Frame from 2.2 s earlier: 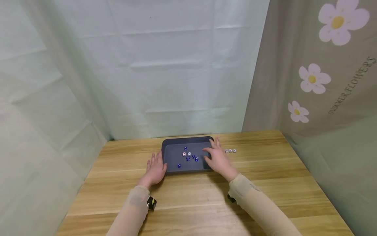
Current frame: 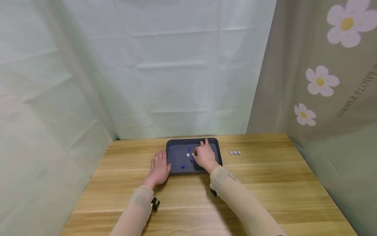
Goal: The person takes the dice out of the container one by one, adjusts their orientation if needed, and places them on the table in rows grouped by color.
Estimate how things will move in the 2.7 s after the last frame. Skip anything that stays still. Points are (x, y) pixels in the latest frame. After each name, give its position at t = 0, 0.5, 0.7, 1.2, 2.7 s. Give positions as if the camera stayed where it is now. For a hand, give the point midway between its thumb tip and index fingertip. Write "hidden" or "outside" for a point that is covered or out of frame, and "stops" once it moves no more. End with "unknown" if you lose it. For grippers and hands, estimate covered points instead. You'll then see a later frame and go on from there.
white die: (193, 155) (193, 154) (193, 153) (199, 148) (247, 152)
right hand: (187, 155) (187, 155) (187, 154) (193, 149) (241, 152)

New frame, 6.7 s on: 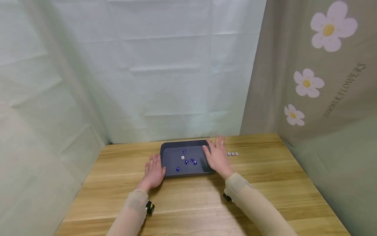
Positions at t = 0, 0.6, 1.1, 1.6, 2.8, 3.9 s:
white die: (183, 158) (183, 158) (183, 158) (183, 158) (183, 158) (190, 151)
right hand: (199, 143) (182, 153) (177, 157) (176, 159) (176, 159) (183, 153)

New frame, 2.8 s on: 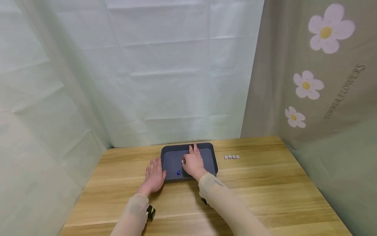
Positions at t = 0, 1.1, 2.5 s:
white die: (183, 161) (190, 154) (243, 153)
right hand: (177, 162) (183, 156) (237, 153)

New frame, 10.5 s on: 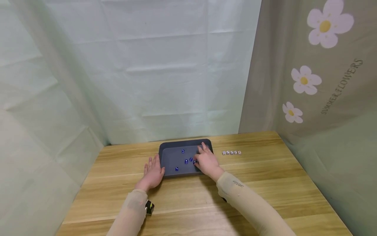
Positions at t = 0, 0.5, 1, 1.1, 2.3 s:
blue die: (194, 161) (195, 161) (195, 161) (196, 160) (225, 155)
right hand: (189, 163) (189, 163) (190, 163) (190, 161) (219, 157)

